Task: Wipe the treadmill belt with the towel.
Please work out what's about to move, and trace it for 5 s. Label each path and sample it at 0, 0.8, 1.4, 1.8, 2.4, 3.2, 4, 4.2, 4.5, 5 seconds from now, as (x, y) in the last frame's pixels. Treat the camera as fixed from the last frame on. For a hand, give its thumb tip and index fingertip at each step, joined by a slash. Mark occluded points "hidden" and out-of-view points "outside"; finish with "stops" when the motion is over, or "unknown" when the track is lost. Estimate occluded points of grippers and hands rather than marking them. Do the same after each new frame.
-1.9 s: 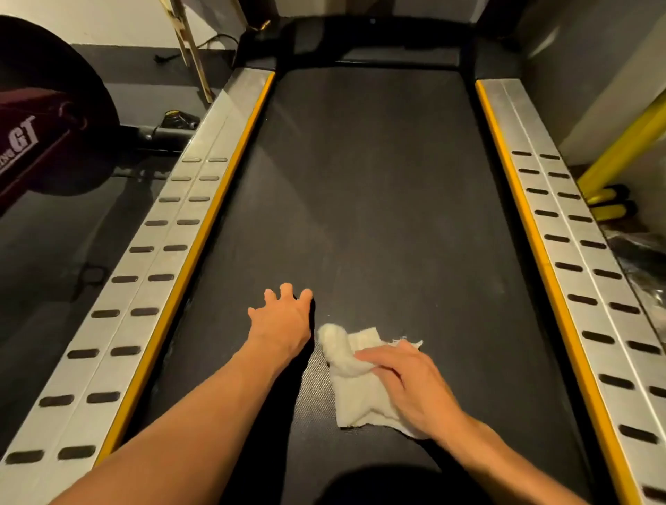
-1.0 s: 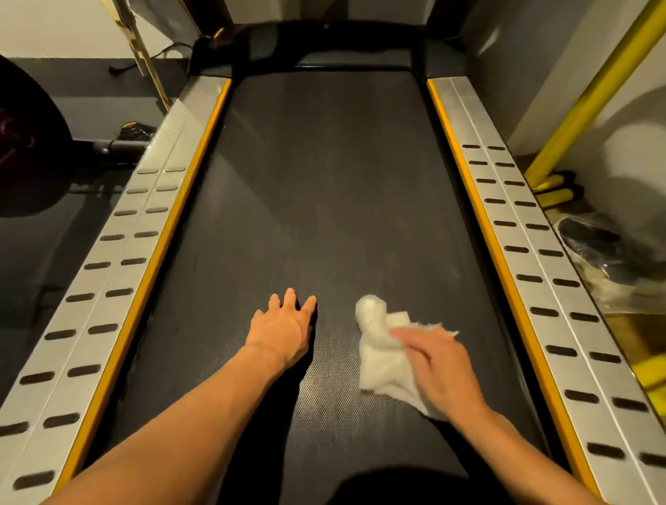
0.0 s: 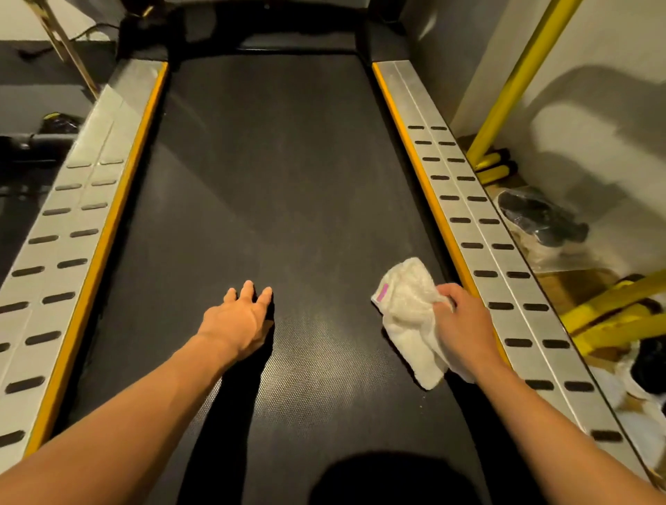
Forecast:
white towel: (416, 318) (332, 355) (263, 367) (218, 393) (169, 360) outside (161, 418) (175, 410) (208, 420) (263, 419)
left hand: (270, 317)/(267, 284) (236, 337)/(233, 303) (164, 363)/(167, 321) (103, 385)/(87, 346) (54, 415)/(48, 370) (15, 429)/(38, 381) (49, 413)/(49, 374) (81, 403)/(77, 366) (126, 381)/(127, 344) (190, 358)/(189, 326)
right hand: (440, 300)/(429, 293) (346, 348)/(332, 333) (269, 372)/(265, 354) (225, 403)/(216, 385) (175, 359)/(172, 341) outside (156, 418)/(154, 398) (177, 408)/(175, 385) (206, 418)/(201, 402) (266, 407)/(256, 405)

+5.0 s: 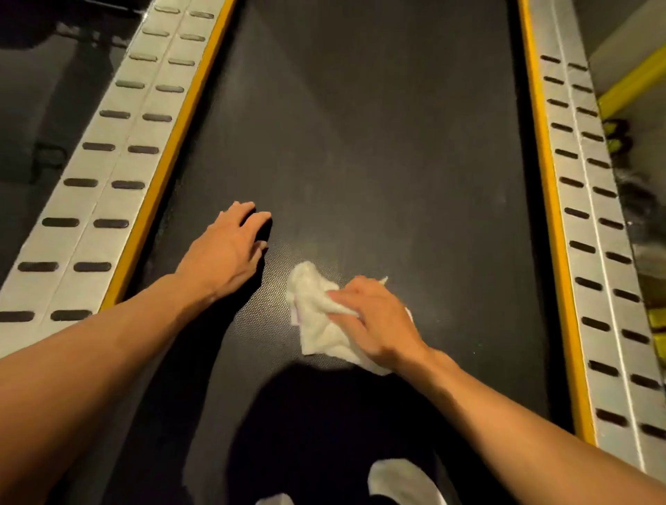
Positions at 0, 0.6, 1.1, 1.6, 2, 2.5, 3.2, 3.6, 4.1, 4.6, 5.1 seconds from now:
white towel: (328, 318) (384, 310) (432, 283) (458, 273) (452, 303) (483, 295) (477, 291) (503, 296) (508, 331) (456, 357) (341, 353)
left hand: (262, 243)/(264, 213) (304, 257)/(294, 225) (343, 279)/(342, 248) (337, 279)/(344, 250) (338, 280)/(345, 251) (338, 280)/(346, 251) (339, 280)/(346, 251) (339, 280)/(345, 251) (339, 279)/(344, 249) (292, 324)/(302, 283) (205, 347)/(209, 305)
right hand: (333, 308)/(322, 304) (397, 302)/(387, 288) (447, 283)/(439, 279) (474, 272)/(475, 270) (469, 305)/(462, 300) (493, 300)/(497, 277) (475, 314)/(486, 273) (510, 309)/(516, 272) (516, 342)/(521, 307) (454, 370)/(464, 343) (342, 368)/(328, 334)

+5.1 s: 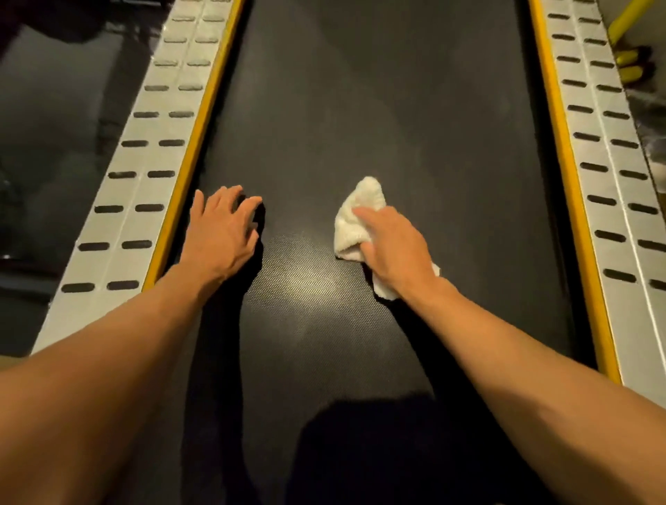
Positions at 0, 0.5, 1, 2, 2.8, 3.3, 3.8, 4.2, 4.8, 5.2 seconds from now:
white towel: (364, 231) (304, 272) (253, 280) (216, 287) (233, 284) (282, 294) (320, 315) (360, 298) (389, 325) (390, 330)
left hand: (253, 231)/(254, 199) (189, 248)/(175, 218) (164, 254)/(163, 215) (165, 248)/(162, 218) (160, 250)/(162, 219) (177, 245)/(161, 215) (204, 263)/(188, 220) (261, 270)/(261, 242) (309, 271)/(302, 242) (311, 271)/(301, 241)
right hand: (366, 243)/(352, 216) (310, 286)/(287, 257) (261, 290)/(234, 267) (227, 299)/(198, 278) (243, 300)/(215, 279) (291, 313)/(266, 288) (329, 329)/(302, 308) (371, 313)/(348, 289) (413, 329)/(392, 295) (412, 345)/(387, 309)

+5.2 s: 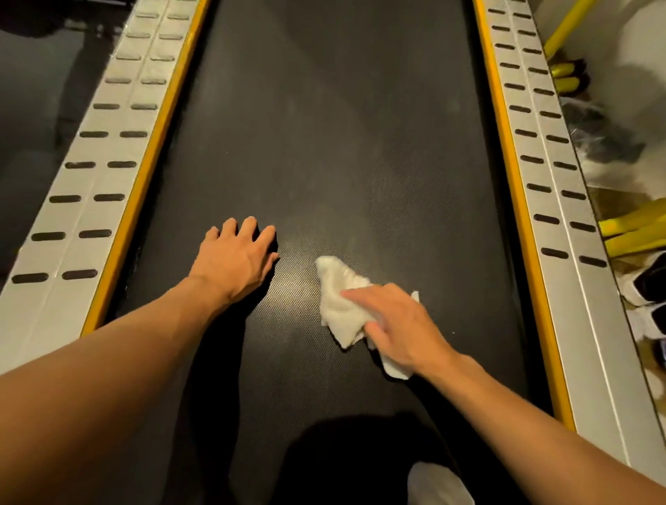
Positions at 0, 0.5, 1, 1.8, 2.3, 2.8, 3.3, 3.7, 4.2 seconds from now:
white towel: (351, 307) (378, 301) (380, 292) (395, 271) (323, 287) (234, 325) (172, 365) (149, 396) (147, 405)
left hand: (275, 256)/(266, 228) (274, 256)/(261, 249) (291, 247)/(296, 214) (275, 242)/(280, 218) (196, 279)/(207, 251) (160, 315)/(163, 268) (88, 375)/(73, 319) (62, 403)/(53, 356) (46, 428)/(36, 385)
right hand: (371, 320)/(347, 287) (400, 314)/(379, 283) (401, 313)/(382, 285) (399, 290)/(390, 264) (322, 302)/(327, 281) (246, 349)/(217, 325) (192, 381)/(155, 362) (166, 414)/(131, 398) (170, 414)/(136, 389)

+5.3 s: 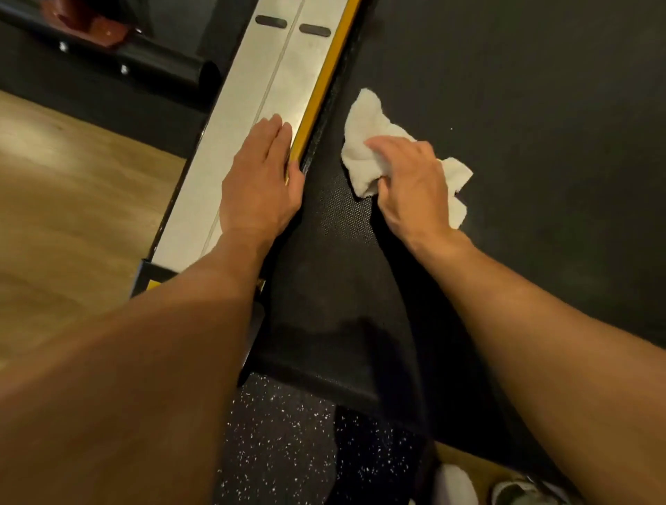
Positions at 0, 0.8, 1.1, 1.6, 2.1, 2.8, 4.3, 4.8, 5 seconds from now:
white towel: (383, 156) (352, 225) (369, 235) (389, 262) (455, 214) (480, 218) (518, 423) (532, 488) outside
left hand: (295, 159)/(282, 122) (299, 160)/(285, 120) (296, 168)/(291, 128) (292, 185)/(289, 139) (300, 193)/(295, 145) (305, 192)/(295, 152) (412, 300)/(398, 260) (418, 351)/(403, 310) (417, 348)/(404, 306)
right hand: (389, 175)/(368, 140) (365, 232)/(341, 202) (375, 245)/(349, 215) (410, 270)/(382, 233) (465, 234)/(447, 196) (490, 241)/(473, 202) (540, 451)/(518, 411) outside/(537, 474) outside

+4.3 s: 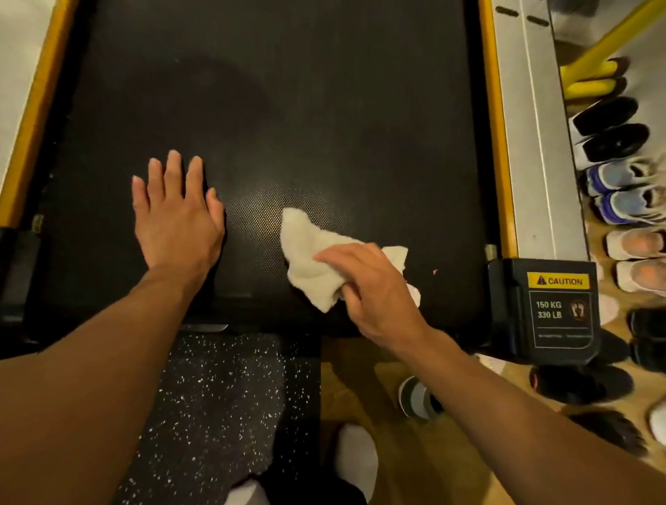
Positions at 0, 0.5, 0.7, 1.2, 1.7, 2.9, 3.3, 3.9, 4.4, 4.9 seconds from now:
white towel: (325, 266) (350, 317) (440, 238) (426, 243) (389, 245) (286, 202) (335, 110) (246, 241) (211, 143) (180, 64)
left hand: (208, 190)/(187, 160) (225, 235)/(205, 204) (222, 232)/(205, 201) (223, 230)/(207, 201) (223, 228)/(206, 201) (166, 253)/(162, 206) (182, 238)/(165, 217) (170, 254)/(163, 204) (88, 165)/(96, 146) (30, 142)/outside
right hand: (349, 283)/(321, 254) (375, 330)/(351, 303) (451, 261)/(451, 230) (449, 223)/(474, 195) (391, 257)/(385, 219) (311, 197)/(286, 160) (338, 89)/(332, 69) (261, 240)/(237, 223) (232, 138)/(201, 108) (187, 58)/(162, 37)

